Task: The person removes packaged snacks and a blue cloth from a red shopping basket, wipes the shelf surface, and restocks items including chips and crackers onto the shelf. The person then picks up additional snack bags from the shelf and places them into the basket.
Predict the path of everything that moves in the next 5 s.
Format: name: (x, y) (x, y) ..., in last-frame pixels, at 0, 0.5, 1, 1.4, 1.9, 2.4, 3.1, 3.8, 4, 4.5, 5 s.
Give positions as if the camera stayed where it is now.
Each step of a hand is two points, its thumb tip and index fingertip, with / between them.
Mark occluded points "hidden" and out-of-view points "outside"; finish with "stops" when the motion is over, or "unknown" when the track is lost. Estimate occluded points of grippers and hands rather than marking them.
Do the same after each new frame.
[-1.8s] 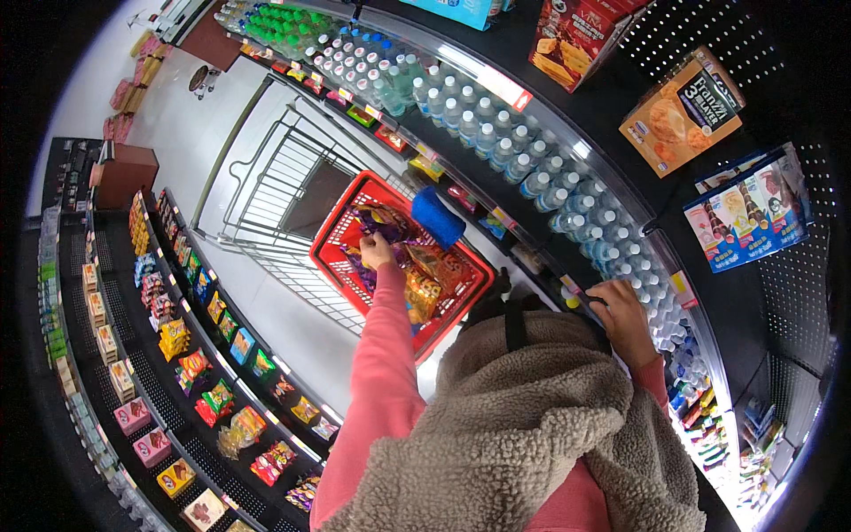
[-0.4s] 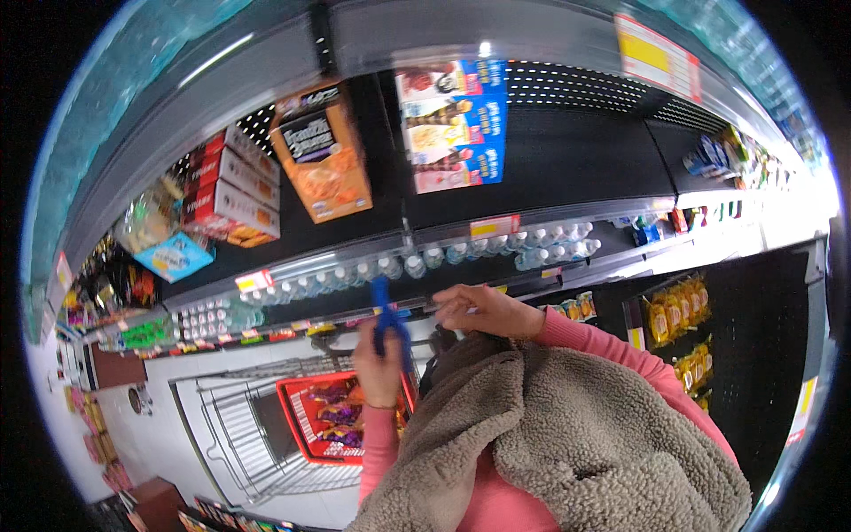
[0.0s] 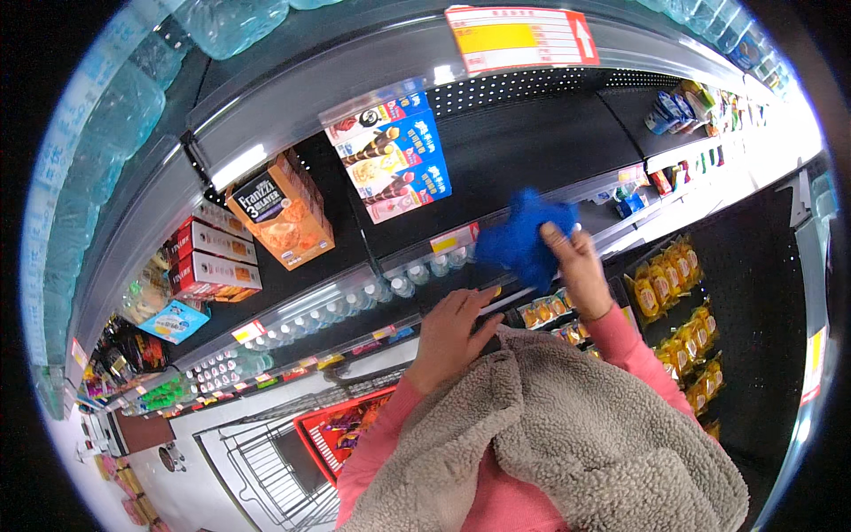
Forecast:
blue cleaning cloth: (525, 239) (501, 193) (506, 189) (592, 169) (607, 159) hidden hidden (514, 152) hidden hidden hidden
left hand: (497, 316)/(492, 291) (458, 313)/(457, 304) (453, 252)/(453, 234) (451, 251)/(452, 238) (450, 253)/(450, 241) (450, 259)/(449, 244) (458, 261)/(456, 237) (452, 259)/(451, 238) (450, 260)/(449, 239) (447, 267)/(449, 243) (450, 265)/(453, 245)
right hand: (548, 227)/(531, 230) (504, 233)/(495, 203) (516, 213)/(507, 187) (600, 195)/(598, 171) (615, 167)/(618, 160) (612, 123)/(615, 124) (530, 133)/(530, 131) (521, 133)/(520, 129) (565, 111)/(570, 111) (609, 122)/(616, 123) (595, 126)/(602, 126)

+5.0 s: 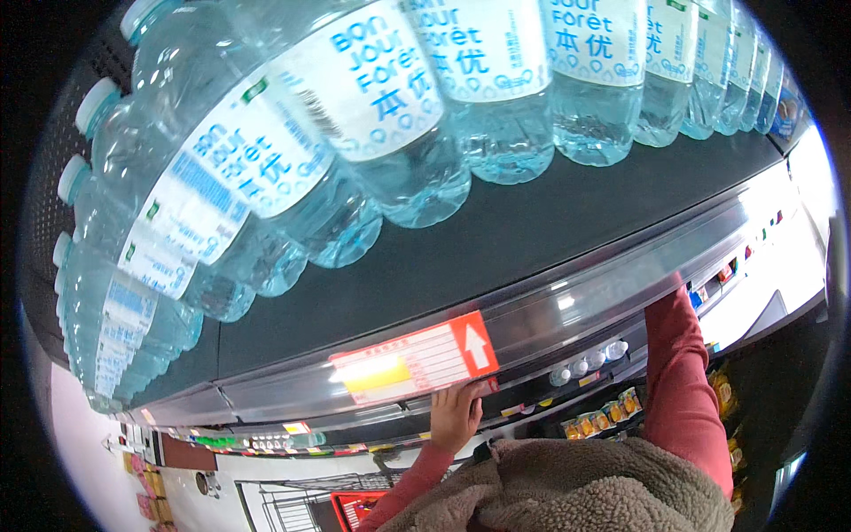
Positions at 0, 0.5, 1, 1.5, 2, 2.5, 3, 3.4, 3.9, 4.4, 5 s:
blue cleaning cloth: hidden hidden hidden hidden (498, 393) (431, 442) (190, 442) (162, 391) (134, 409) (127, 399) (142, 398)
left hand: (477, 401)/(479, 386) (481, 400)/(482, 382) (484, 397)/(486, 378) (492, 389)/(487, 369) (475, 409)/(473, 381) (410, 445)/(419, 430) (202, 441)/(197, 439) (192, 398)/(167, 389) (145, 414)/(139, 408) (132, 402)/(130, 398) (152, 401)/(148, 394)
right hand: (644, 231)/(652, 228) (605, 241)/(613, 235) (588, 220)/(595, 214) (575, 214)/(569, 207) (516, 385)/(506, 360) (460, 418)/(455, 407) (447, 436)/(442, 434) (447, 433)/(443, 431) (436, 428)/(437, 429) (433, 431)/(436, 432) (441, 432)/(438, 433)

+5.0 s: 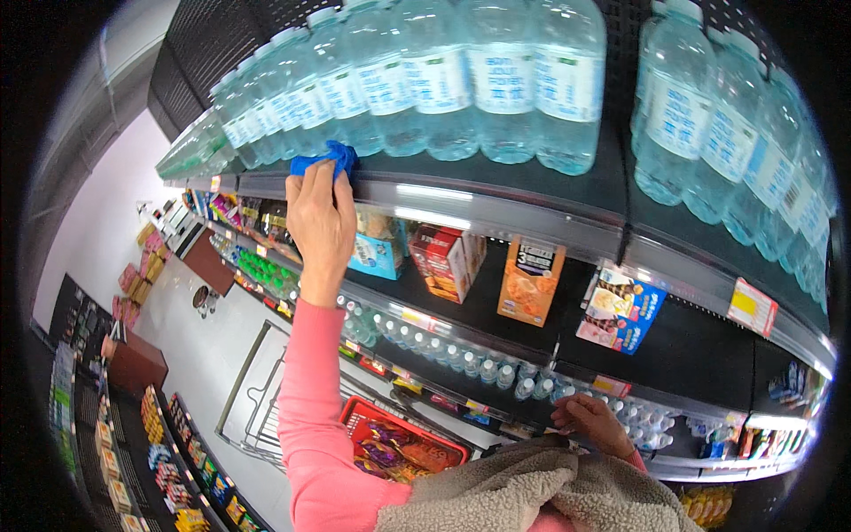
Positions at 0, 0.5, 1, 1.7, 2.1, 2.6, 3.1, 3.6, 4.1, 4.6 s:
blue cleaning cloth: (326, 162) (539, 184) (713, 231) (810, 309) hidden hidden hidden hidden hidden hidden
left hand: (340, 175)/(338, 165) (558, 213)/(567, 187) (709, 273)/(726, 246) (813, 345)/(820, 326) unknown
right hand: (571, 404)/(558, 404) (588, 408)/(573, 407) (600, 413)/(585, 410) (634, 426)/(618, 416) (650, 446)/(639, 435) (650, 446)/(638, 435) (642, 452)/(630, 442) (640, 456)/(629, 446) (641, 459)/(628, 451) (635, 456)/(623, 450)

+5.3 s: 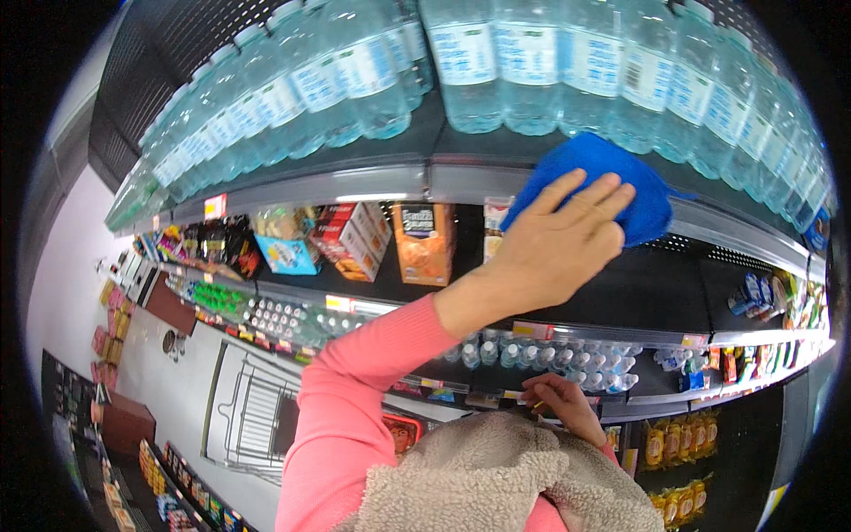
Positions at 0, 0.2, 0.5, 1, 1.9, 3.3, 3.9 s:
blue cleaning cloth: (592, 190) (476, 172) (465, 266) (406, 401) (425, 424) (403, 428) (423, 436)
left hand: (604, 249)/(601, 237) (497, 232)/(487, 221) (456, 313)/(440, 294) (377, 393)/(388, 395) (414, 437)/(410, 430) (386, 440)/(379, 444) (398, 449)/(390, 446)
right hand: (538, 387)/(526, 384) (516, 384)/(504, 383) (495, 383)/(485, 385) (469, 370)/(465, 376) (436, 411)/(430, 399) (417, 417)/(415, 415) (431, 421)/(433, 424)

